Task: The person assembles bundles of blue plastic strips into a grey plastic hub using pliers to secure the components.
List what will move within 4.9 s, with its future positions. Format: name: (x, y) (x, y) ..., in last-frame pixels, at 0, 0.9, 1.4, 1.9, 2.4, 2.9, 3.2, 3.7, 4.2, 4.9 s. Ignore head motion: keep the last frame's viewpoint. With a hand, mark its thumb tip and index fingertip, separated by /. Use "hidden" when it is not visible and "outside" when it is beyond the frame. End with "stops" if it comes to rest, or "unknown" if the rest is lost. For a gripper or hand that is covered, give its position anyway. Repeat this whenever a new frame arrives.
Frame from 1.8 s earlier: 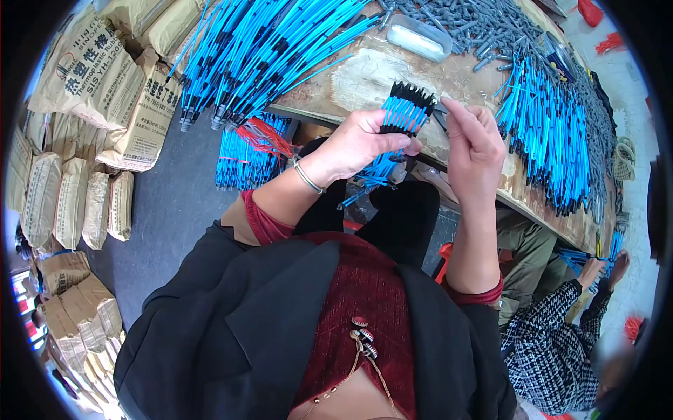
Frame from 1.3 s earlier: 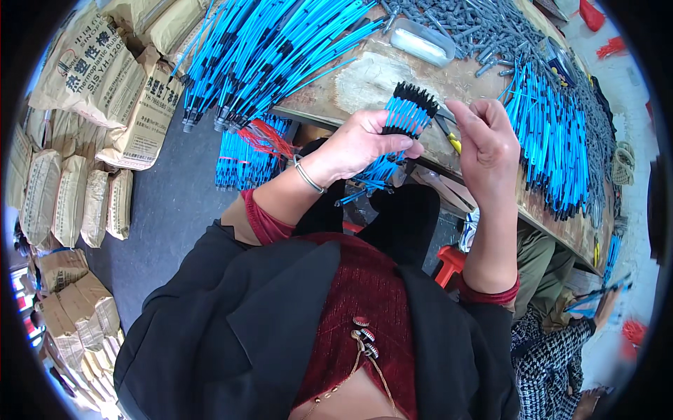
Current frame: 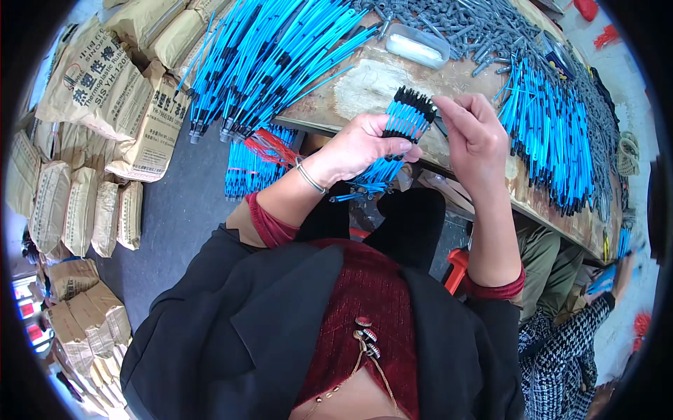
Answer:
bundle of blue ribs with black tips: (399, 134) (402, 137) (400, 140) (386, 155) (384, 157) (389, 152) (396, 159) (400, 154) (398, 150) (397, 149)
thin metal wire: hidden hidden hidden (409, 127) (389, 150) (395, 141) (408, 153) (410, 147) (407, 136) (405, 132)
left hand: (409, 145)/(420, 133) (409, 145)/(420, 136) (411, 152)/(420, 143) (403, 162)/(408, 159) (394, 166)/(408, 158) (394, 163)/(408, 155) (403, 168)/(415, 161) (405, 166)/(417, 161) (406, 159)/(418, 156) (405, 157)/(415, 154)
right hand: (446, 113)/(441, 98) (448, 114)/(433, 97) (440, 116)/(426, 98) (451, 44)/(451, 34) (424, 43)/(424, 43) (437, 25)/(438, 25) (423, 41)/(423, 41) (445, 31)/(441, 31) (466, 145)/(468, 136) (464, 144)/(465, 134)

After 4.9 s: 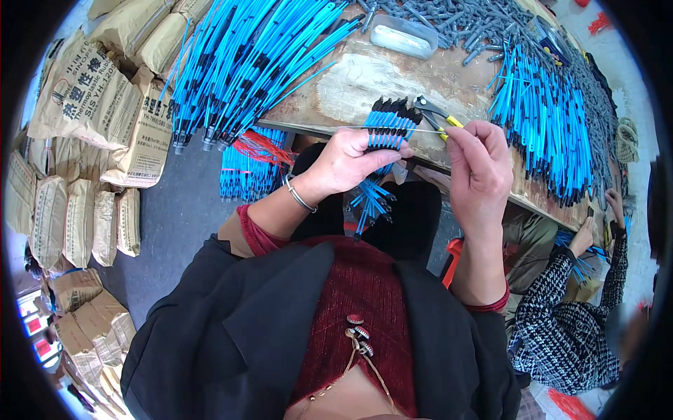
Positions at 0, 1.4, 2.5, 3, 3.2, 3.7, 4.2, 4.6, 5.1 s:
thin metal wire: (391, 129) (384, 134) (385, 131) (382, 130) (382, 131) (381, 133) (379, 134) (378, 139) (380, 133)
right hand: (454, 141)/(455, 130) (438, 135)/(440, 127) (439, 124)/(437, 114) (420, 126)/(418, 107) (418, 128)/(414, 104) (419, 130)/(415, 108) (410, 135)/(406, 108) (411, 140)/(408, 113) (410, 135)/(411, 113)

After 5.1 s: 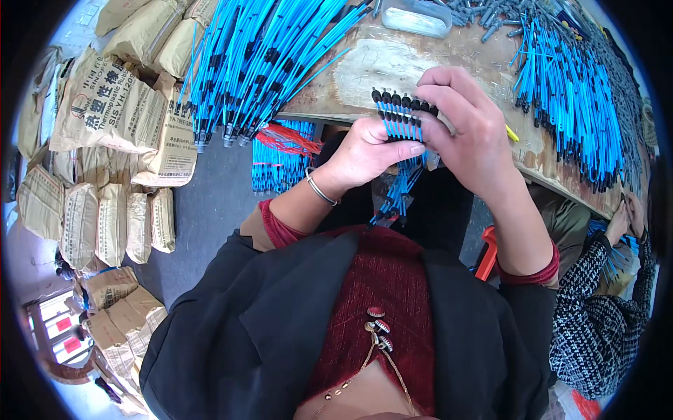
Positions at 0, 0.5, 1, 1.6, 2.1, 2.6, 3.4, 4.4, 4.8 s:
bundle of blue ribs with black tips: (404, 138) (405, 144) (406, 140) (394, 75) (390, 177) (396, 174) (402, 175) (405, 171) (405, 169)
thin metal wire: (400, 118) (399, 127) (406, 122) (387, 189) (366, 254) (391, 224) (400, 233) (397, 226) (389, 213)
thin metal wire: hidden hidden hidden hidden (383, 215) (411, 173) (422, 185) (423, 185) (415, 174)
left hand: (423, 147)/(431, 138) (419, 152)/(429, 148) (420, 146)/(430, 137) (410, 33)/(412, 31) (381, 206)/(400, 188) (386, 193)/(412, 186) (389, 198)/(426, 191) (391, 194)/(423, 193) (397, 191)/(423, 188)
right hand: (428, 116)/(425, 92) (424, 119)/(416, 97) (469, 119)/(465, 93) (497, 104)/(503, 87) (427, 14)/(429, 14) (440, 8)/(446, 12) (479, 140)/(474, 129) (466, 117)/(460, 109) (459, 108)/(453, 100)

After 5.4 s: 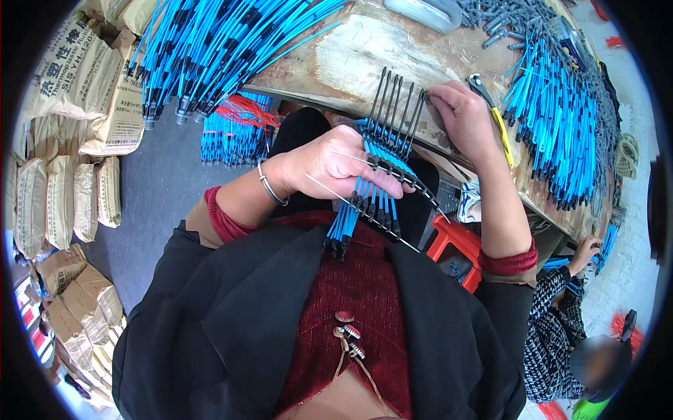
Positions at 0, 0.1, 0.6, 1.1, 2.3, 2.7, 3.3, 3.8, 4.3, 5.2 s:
bundle of blue ribs with black tips: (379, 165) (378, 165) (378, 163) (379, 164) (379, 168) (378, 168) (378, 169) (378, 167) (378, 162) (370, 221)
thin metal wire: (363, 213) (363, 212) (368, 210) (369, 210) (372, 212) (371, 206) (368, 207) (368, 204) (365, 200) (327, 299)
thin metal wire: (397, 175) (397, 174) (400, 170) (402, 173) (400, 176) (402, 171) (399, 174) (399, 169) (397, 164) (375, 180)
left hand: (366, 187)/(396, 189) (368, 187)/(400, 188) (362, 189)/(400, 191) (364, 186)/(400, 189) (359, 191)/(401, 191) (357, 188)/(399, 193) (354, 188)/(398, 191) (355, 185)/(402, 190) (366, 181)/(396, 187) (346, 242)/(368, 250)
right hand: (436, 98)/(433, 90) (433, 96)/(431, 87) (440, 105)/(427, 89) (461, 121)/(448, 113) (452, 115)/(433, 99) (454, 115)/(436, 102) (446, 113)/(424, 97) (442, 108)/(424, 96) (439, 102)/(422, 92) (426, 140)/(399, 121)

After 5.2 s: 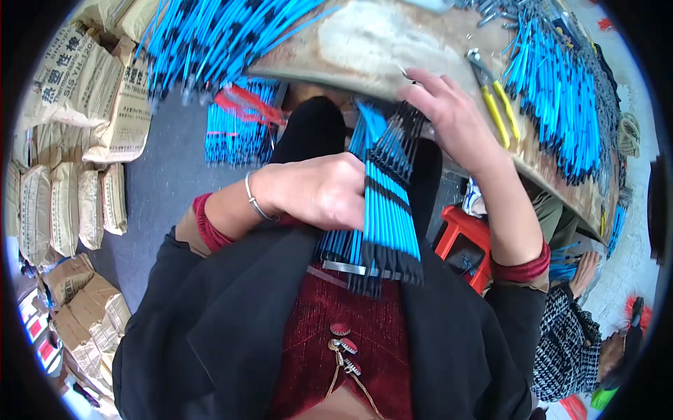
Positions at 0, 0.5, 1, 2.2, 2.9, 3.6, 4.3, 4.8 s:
bundle of blue ribs with black tips: (384, 194) (362, 203) (388, 168) (367, 154) (384, 148) (385, 141) (366, 164) (371, 159)
thin metal wire: (342, 280) (361, 208) hidden hidden hidden hidden hidden hidden
thin metal wire: (386, 157) (377, 167) (411, 131) hidden hidden hidden (383, 121) (388, 118)
left hand: (360, 217)/(384, 224) (370, 218)/(380, 215) (404, 176)/(411, 167) (351, 107)/(356, 102) outside outside (343, 104)/(359, 83) (358, 104)/(371, 85)
right hand: (434, 112)/(406, 93) (370, 194)/(351, 175) (374, 166)/(405, 140) (360, 143)/(378, 129) (376, 138)/(389, 128) (380, 135)/(391, 123) (361, 154)/(373, 138) (364, 151)/(377, 135)

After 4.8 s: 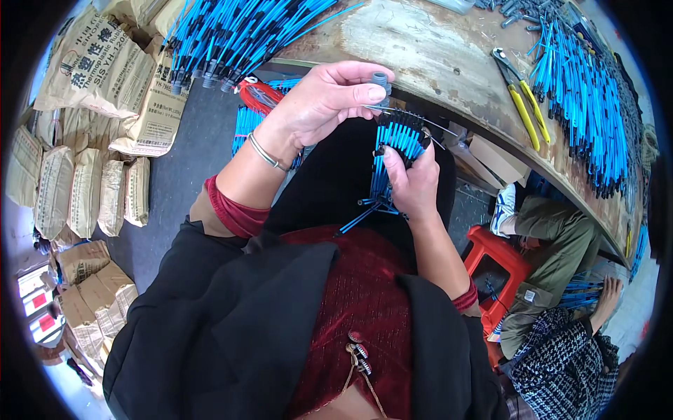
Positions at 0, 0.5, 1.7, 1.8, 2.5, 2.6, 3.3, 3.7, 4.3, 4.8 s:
bundle of blue ribs with black tips: (393, 157) (394, 153) (388, 158) (387, 159) (379, 157) (378, 159) (370, 172) (368, 173) (392, 167) (386, 158)
grey plastic hub: (379, 90) (382, 91) (376, 100) (375, 101) (367, 99) (366, 103) (362, 124) (359, 129) (402, 108) (391, 93)
thin metal wire: (411, 114) (415, 110) (415, 115) (414, 115) (396, 97) (391, 100) (390, 112) (382, 113) (424, 108) (416, 95)
left hand: (377, 92)/(391, 76) (382, 114)/(394, 76) (376, 125)/(383, 81) (374, 124)/(381, 83) (362, 117)/(369, 88) (360, 122)/(370, 93) (350, 137)/(367, 108) (348, 143)/(366, 117) (386, 113)/(391, 93) (393, 121)/(379, 92)
right hand: (385, 147)/(399, 132) (387, 145)/(402, 130) (382, 145)/(395, 133) (382, 144)/(395, 132) (379, 128)/(386, 123) (378, 130)/(383, 125) (374, 149)/(377, 149) (369, 151)/(377, 148) (405, 140)/(383, 135) (390, 125)/(386, 121)

